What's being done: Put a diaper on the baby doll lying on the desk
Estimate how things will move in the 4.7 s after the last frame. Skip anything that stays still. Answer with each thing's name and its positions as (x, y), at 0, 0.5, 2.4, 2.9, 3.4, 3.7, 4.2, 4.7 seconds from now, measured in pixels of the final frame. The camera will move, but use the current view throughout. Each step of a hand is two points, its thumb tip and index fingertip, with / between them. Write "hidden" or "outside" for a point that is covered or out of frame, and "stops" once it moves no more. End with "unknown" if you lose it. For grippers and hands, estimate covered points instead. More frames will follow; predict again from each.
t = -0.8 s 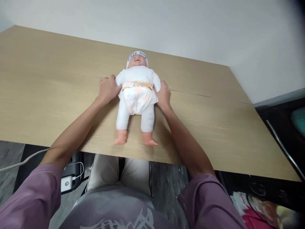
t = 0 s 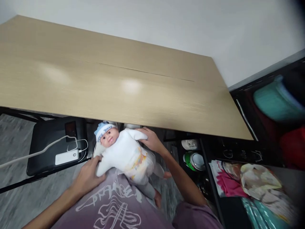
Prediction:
baby doll in white outfit: (130, 156) (125, 152) (123, 148) (122, 147) (119, 152) (117, 150) stops
white diaper with orange print: (141, 167) (134, 159) (143, 164) (140, 152) (137, 140) (139, 142) (139, 144) (139, 145)
left hand: (102, 172)/(103, 162) (112, 166)/(112, 152) (144, 156)/(146, 148) (141, 153)/(144, 145) (134, 164)/(138, 158) (133, 166)/(138, 160) (134, 166)/(139, 160) (132, 168)/(139, 162)
right hand: (138, 139)/(133, 132) (136, 144)/(134, 140) (142, 164)/(144, 166) unknown

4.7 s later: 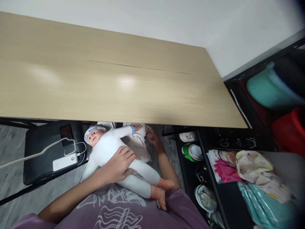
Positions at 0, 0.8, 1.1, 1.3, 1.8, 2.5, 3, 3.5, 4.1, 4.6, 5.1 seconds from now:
baby doll in white outfit: (115, 153) (114, 155) (112, 155) (112, 157) (115, 167) (129, 127) (125, 100) (125, 72) (125, 62) (125, 60) (125, 58)
white diaper with orange print: (138, 143) (137, 150) stops
left hand: (133, 168)/(139, 161) (133, 175)/(138, 167) (117, 164)/(119, 161) (95, 161)/(91, 156) unknown
right hand: (151, 125)/(150, 129) (130, 140)/(129, 129) (125, 138)/(123, 132) (122, 138)/(123, 131) (122, 144)/(118, 134) (150, 116)/(151, 108) (145, 95)/(148, 90) (141, 70)/(144, 68) (144, 64)/(149, 60) (148, 65)/(154, 58) (150, 70)/(153, 63)

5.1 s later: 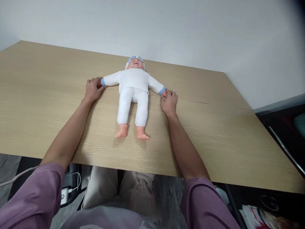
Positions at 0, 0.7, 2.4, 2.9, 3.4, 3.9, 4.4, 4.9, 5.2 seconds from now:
baby doll in white outfit: (134, 84) (132, 89) (132, 89) (132, 89) (132, 89) (131, 86) (139, 80) (132, 83) (132, 84)
white diaper with orange print: (142, 193) (142, 193) (127, 186) (128, 168) (126, 163) (127, 168) (132, 124) (131, 116) (129, 119)
left hand: (107, 85)/(102, 79) (121, 217)/(122, 203) (123, 202)/(122, 182) (104, 174)/(113, 165) (125, 129)/(143, 130) (149, 123)/(153, 113) (154, 89)/(154, 72) (151, 99)/(152, 84) (145, 119)/(146, 102)
right hand: (162, 97)/(165, 89) (158, 192)/(161, 190) (135, 187)/(140, 172) (116, 164)/(119, 144) (115, 163)/(118, 144) (117, 153)/(120, 135) (121, 106)/(123, 96) (135, 103)/(135, 103) (138, 112)/(141, 96)

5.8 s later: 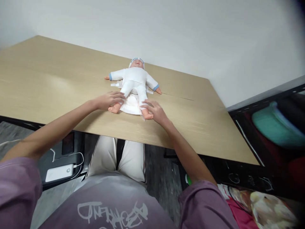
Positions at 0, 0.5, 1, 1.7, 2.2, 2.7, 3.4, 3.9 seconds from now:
baby doll in white outfit: (135, 80) (135, 80) (135, 80) (135, 80) (135, 88) stops
white diaper with orange print: (132, 102) (132, 103) (134, 97) (136, 85) (134, 95) stops
left hand: (116, 108)/(125, 104) (123, 111)/(124, 106) (127, 92)/(126, 93) (133, 73)/(129, 76) (127, 76)/(126, 76) (145, 94)/(143, 88) (145, 100)/(145, 89) (145, 100)/(145, 86)
right hand: (147, 111)/(141, 108) (145, 112)/(141, 107) (144, 101)/(142, 102) (143, 76)/(143, 81) (151, 91)/(152, 91) (148, 101)/(154, 103) (148, 89)/(150, 95) (143, 96)/(141, 88)

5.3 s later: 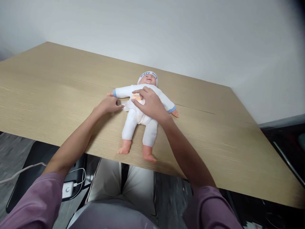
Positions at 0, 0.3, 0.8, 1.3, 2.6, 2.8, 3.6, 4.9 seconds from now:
left hand: (124, 107)/(117, 107) (130, 98)/(122, 102) (137, 92)/(134, 93) (135, 93)/(131, 94) (142, 121)/(136, 120) (141, 121)/(134, 118) (142, 116)/(137, 116) (133, 95)/(127, 88)
right hand: (134, 101)/(132, 96) (132, 103)/(132, 93) (136, 96)/(134, 90) (149, 96)/(145, 96) (144, 124)/(145, 122) (145, 122)/(150, 120) (147, 120)/(151, 126) (161, 98)/(163, 95)

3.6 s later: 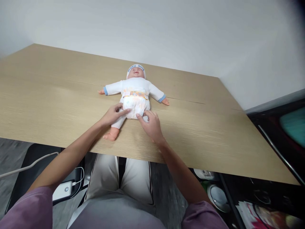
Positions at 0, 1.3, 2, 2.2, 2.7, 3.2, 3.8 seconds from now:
baby doll in white outfit: (135, 94) (137, 93) outside (128, 217) (132, 211) (130, 210) (129, 215)
white diaper with orange print: (135, 105) (137, 105) outside (142, 228) (141, 215) (143, 218) (143, 221)
left hand: (132, 110)/(128, 111) (124, 92)/(118, 85) outside/(95, 211) (98, 223)/(96, 207) (125, 220)/(125, 198) (140, 215)/(137, 207) outside/(134, 227)
right hand: (138, 114)/(142, 119) (151, 92)/(154, 89) (155, 194)/(142, 180) (142, 178)/(134, 166) (145, 194)/(141, 188) (143, 187)/(138, 180) (142, 196)/(139, 198)

